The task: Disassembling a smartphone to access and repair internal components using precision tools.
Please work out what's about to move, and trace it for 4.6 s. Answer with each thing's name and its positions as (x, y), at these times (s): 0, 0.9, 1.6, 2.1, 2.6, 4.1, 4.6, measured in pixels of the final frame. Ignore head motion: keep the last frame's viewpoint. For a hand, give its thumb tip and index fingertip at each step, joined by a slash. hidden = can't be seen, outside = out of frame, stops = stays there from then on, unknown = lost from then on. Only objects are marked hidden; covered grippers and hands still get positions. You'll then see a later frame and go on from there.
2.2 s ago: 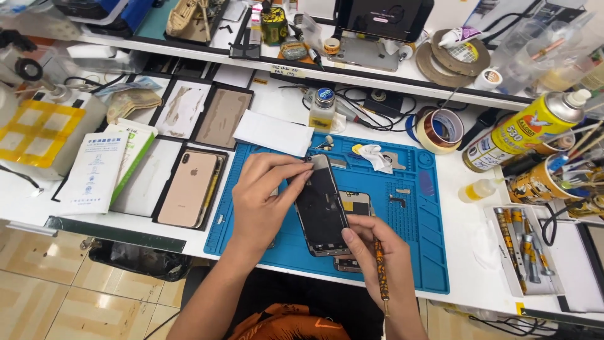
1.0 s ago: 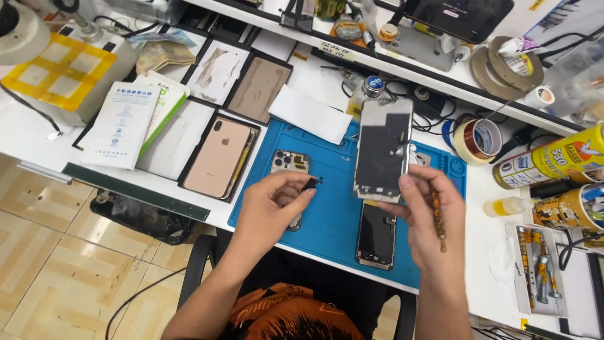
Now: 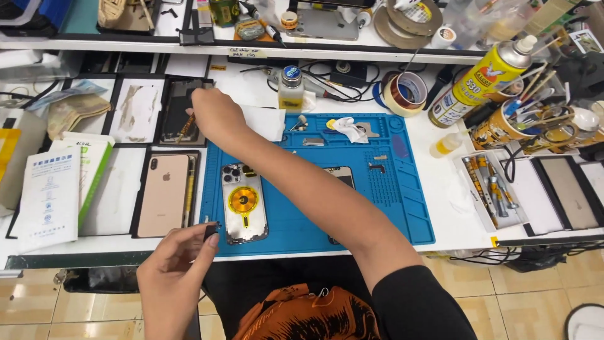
black phone display panel with silver back edge: (179, 113) (194, 116) stops
small black earpiece flex cable part: (211, 229) (309, 215) (306, 214) outside hidden hidden (332, 210)
orange precision screwdriver: (187, 127) (386, 4) outside outside outside (499, 141) (488, 179)
left hand: (216, 240)/(213, 225) (310, 224)/(312, 210) (307, 222)/(309, 210) outside outside (300, 28)/(310, 18) (344, 223)/(334, 208)
right hand: (205, 117)/(204, 120) outside outside outside outside (471, 104)/(475, 108) (495, 167)/(479, 163)

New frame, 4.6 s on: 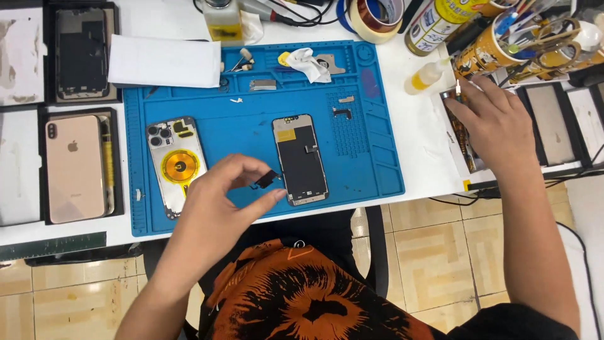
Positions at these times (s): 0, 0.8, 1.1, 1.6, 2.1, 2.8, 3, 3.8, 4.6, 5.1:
small black earpiece flex cable part: (267, 178) (282, 180) (274, 183) (274, 184) (272, 184) (275, 181) (275, 185) (271, 180) stops
orange precision screwdriver: (462, 118) (450, 126) stops
left hand: (282, 194)/(271, 175) (291, 195)/(280, 184) (287, 192)/(278, 183) (285, 191)/(276, 186) (278, 199)/(276, 183) (279, 188)/(279, 181) (279, 192)/(282, 186) (271, 184)/(280, 179) stops
right hand: (470, 103)/(452, 100) (295, 192)/(294, 164) (291, 193)/(286, 171) (288, 188)/(287, 174) (290, 189)/(288, 174) (286, 181)/(284, 156) (284, 183)/(273, 161) outside unknown

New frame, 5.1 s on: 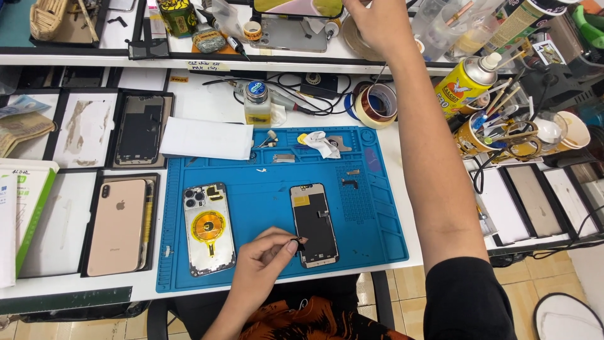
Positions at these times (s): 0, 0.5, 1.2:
left hand: (296, 246)/(305, 241) (287, 237)/(297, 235) (302, 235)/(311, 219)

